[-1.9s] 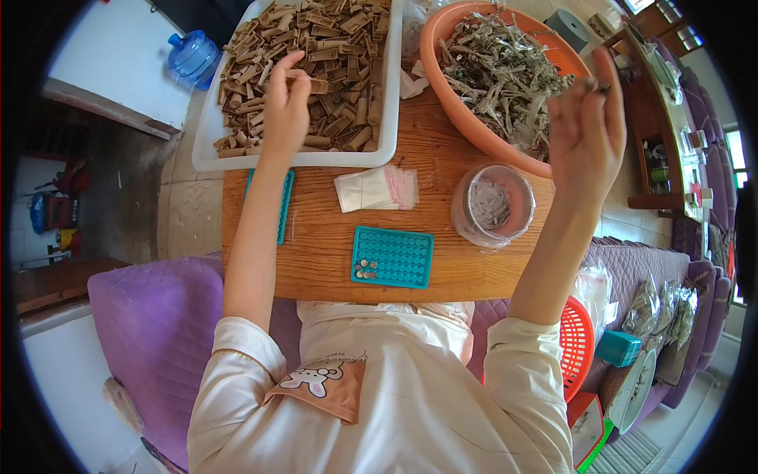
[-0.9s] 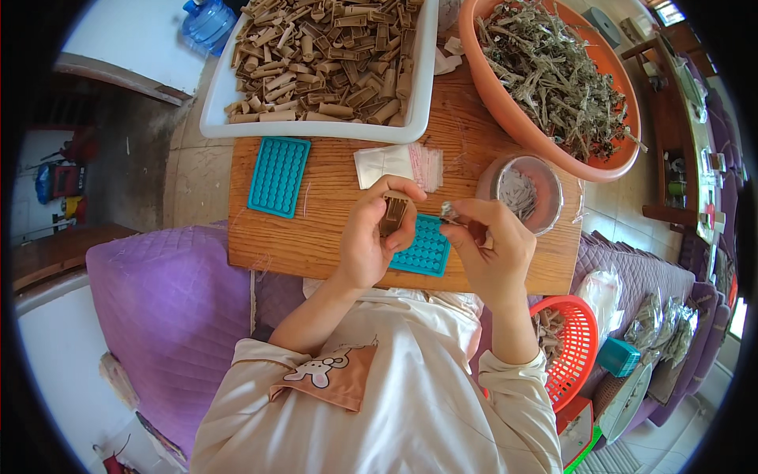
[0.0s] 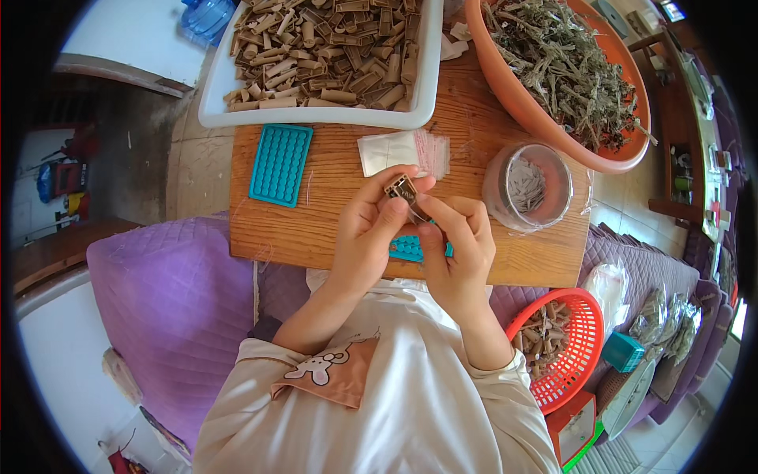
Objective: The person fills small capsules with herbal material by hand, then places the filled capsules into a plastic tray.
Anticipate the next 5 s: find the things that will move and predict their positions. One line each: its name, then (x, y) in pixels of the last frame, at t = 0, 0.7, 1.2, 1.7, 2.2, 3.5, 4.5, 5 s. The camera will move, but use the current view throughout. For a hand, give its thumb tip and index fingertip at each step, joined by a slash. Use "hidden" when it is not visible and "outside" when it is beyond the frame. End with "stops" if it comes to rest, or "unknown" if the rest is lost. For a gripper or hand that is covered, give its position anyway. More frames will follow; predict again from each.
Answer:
brown plastic half shell: (404, 193) (409, 200) (416, 201) (419, 205) (399, 201) (361, 221) (366, 231) (371, 234)
bundled wire string light: (415, 210) (429, 217) (447, 223) (441, 217) hidden hidden hidden hidden
left hand: (402, 197)/(411, 169) (402, 198)/(411, 171) (404, 193)/(419, 174) (402, 192)/(423, 182) (404, 205)/(410, 188) (361, 228)/(366, 207) (368, 236)/(372, 210) (371, 236)/(378, 214)
right hand: (424, 225)/(418, 207) (433, 221)/(438, 215) (438, 230)/(450, 213) (446, 219)/(456, 186) (412, 205)/(413, 181) (374, 231)/(370, 218) (376, 229)/(376, 217) (389, 233)/(384, 228)

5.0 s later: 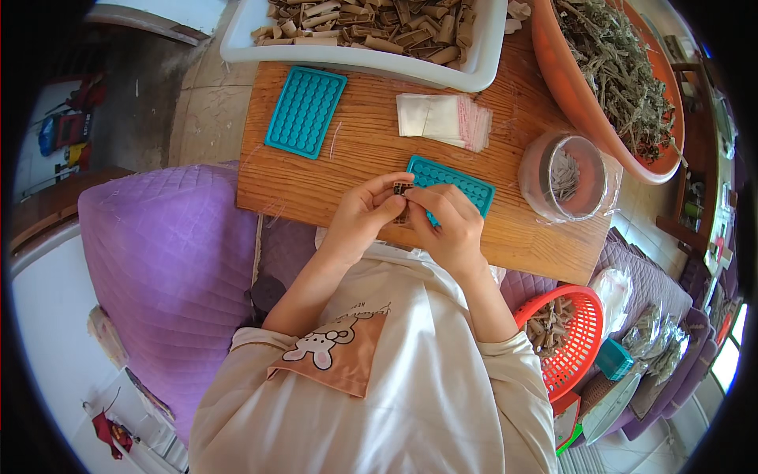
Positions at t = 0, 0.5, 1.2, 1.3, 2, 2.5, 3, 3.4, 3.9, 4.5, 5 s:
brown plastic half shell: (402, 198) (385, 200) (376, 199) (372, 199) (396, 200) (416, 213) (368, 189) (349, 178) (403, 182) (401, 157) (447, 175)
brown plastic half shell: hidden hidden hidden hidden hidden hidden hidden hidden hidden (474, 4) (502, 100)
left hand: (403, 200)/(411, 177) (385, 191)/(396, 176) (379, 192)/(390, 178) (373, 190)/(384, 177) (399, 205)/(409, 186) (415, 223)/(422, 204) (367, 177)/(382, 164) (346, 165)/(360, 151) (397, 193)/(412, 168) (383, 148)/(400, 126) (438, 174)/(447, 139)
right hand: (421, 199)/(420, 192) (418, 202)/(415, 190) (415, 201)/(417, 184) (417, 202)/(418, 188) (410, 203)/(414, 192) (426, 212)/(428, 193) (382, 167)/(376, 143) (320, 41)/(321, 30) outside (474, 17)/outside (508, 123)/(515, 110)

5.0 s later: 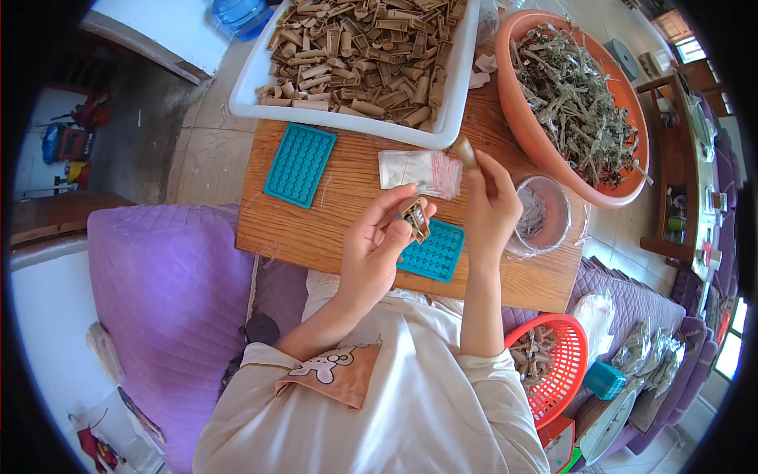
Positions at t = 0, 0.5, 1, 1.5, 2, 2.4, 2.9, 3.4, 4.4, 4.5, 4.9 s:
brown plastic half shell: (416, 222) (416, 229) (438, 228) (425, 222) (397, 206) (417, 219) (437, 239) (439, 249) (455, 264) (479, 279) hidden
brown plastic half shell: (465, 154) (430, 231) (451, 228) (435, 223) (404, 207) (424, 221) (444, 240) (444, 252) (459, 267) (482, 282) hidden
bundled wire string light: hidden (419, 190) (434, 190) (402, 207) (434, 214) (445, 235) (458, 259) hidden hidden hidden hidden
small white plastic tab: hidden hidden hidden hidden hidden hidden (467, 222) (461, 245) hidden hidden hidden
left hand: (407, 221)/(416, 192) (423, 246)/(420, 206) (452, 249)/(442, 205) (444, 234)/(445, 211) (399, 204)/(416, 198) (419, 220)/(434, 208) (428, 226)/(446, 215) (439, 237)/(452, 225) (458, 247)/(466, 242) (472, 240)/(478, 232) (380, 56)/(362, 40)
right hand: (471, 173)/(478, 161) (424, 249)/(439, 228) (441, 243)/(448, 230) (413, 242)/(422, 223) (523, 214)/(529, 205) (525, 209)/(528, 207) (476, 244)/(481, 241) (473, 249)/(477, 242) (472, 270)/(477, 249) (496, 291)/(505, 272) (552, 360)/(559, 349)

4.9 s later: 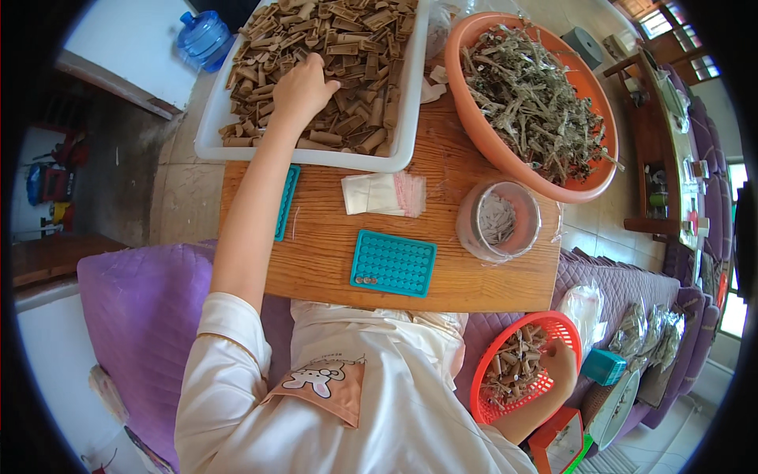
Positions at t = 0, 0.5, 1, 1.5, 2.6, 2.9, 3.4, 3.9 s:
bundled wire string light: hidden hidden hidden hidden hidden (609, 78) (653, 105) (675, 121)
left hand: (337, 82)/(319, 67) (332, 80)/(325, 67) (325, 48)/(320, 49) (325, 40)/(315, 37) (332, 45)/(326, 46) (336, 44)/(329, 46) (344, 48)/(337, 55) (343, 50)/(335, 54)
right hand: (544, 358)/(550, 346) (564, 177)/(564, 163) (504, 74)/(498, 68) (484, 86)/(478, 79) (603, 91)/(604, 89) (613, 81)/(609, 75) (706, 128)/(709, 112) unknown

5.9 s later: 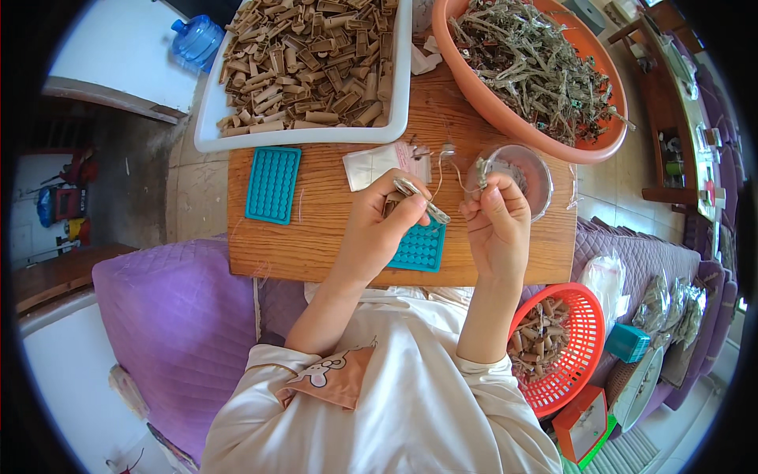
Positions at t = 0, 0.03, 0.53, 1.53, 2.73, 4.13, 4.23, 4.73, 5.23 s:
brown plastic half shell: (392, 201) (392, 201) (385, 190) hidden (381, 222) (398, 210) (395, 207) (392, 200) (387, 206)
bundled wire string light: (424, 203) (424, 203) (412, 186) (406, 210) (418, 218) (408, 224) (415, 225) (421, 218) (404, 223)
left hand: (422, 199)/(426, 198) (422, 198)/(425, 197) (409, 182)/(411, 176) (405, 220)/(434, 198) (372, 199)/(396, 190) (394, 212)/(404, 188) (387, 202)/(399, 180) (379, 194)/(390, 176) (375, 199)/(393, 185)
right hand: (491, 189)/(487, 179) (487, 190)/(484, 181) (499, 210)/(497, 204) (423, 239)/(429, 198) (425, 232)/(433, 213) (414, 236)/(411, 227) (417, 231)/(417, 223) (420, 222)/(425, 218) (410, 226)/(417, 193)

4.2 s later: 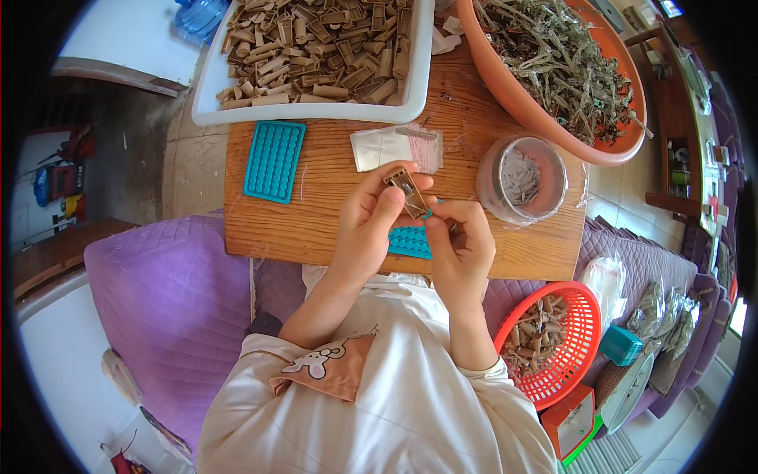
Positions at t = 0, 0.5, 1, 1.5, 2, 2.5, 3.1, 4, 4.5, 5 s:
brown plastic half shell: (406, 193) (404, 185) (397, 191) (375, 209) (344, 232) (360, 247) (334, 240) (360, 253) (365, 249) (333, 252)
silver button battery: hidden hidden hidden hidden hidden (369, 238) (337, 230) hidden hidden hidden
silver button battery: hidden hidden hidden hidden (382, 242) (382, 242) (382, 242) (364, 251) (349, 245) (335, 239)
left hand: (399, 187)/(412, 165) (391, 179)/(402, 159) (384, 183)/(403, 169) (377, 212)/(380, 188) (341, 227)/(345, 205) (358, 248)/(360, 223) (332, 233)/(342, 219) (360, 259)/(368, 241) (366, 256)/(374, 244) (332, 247)/(343, 235)
right hand: (427, 220)/(428, 211) (431, 210)/(436, 207) (419, 213)/(429, 179) (378, 225)/(373, 199) (399, 239)/(401, 220) (379, 240)/(379, 231) (388, 246)/(386, 233) (374, 255)/(374, 248) (376, 253)/(373, 240) (376, 249)/(369, 237)

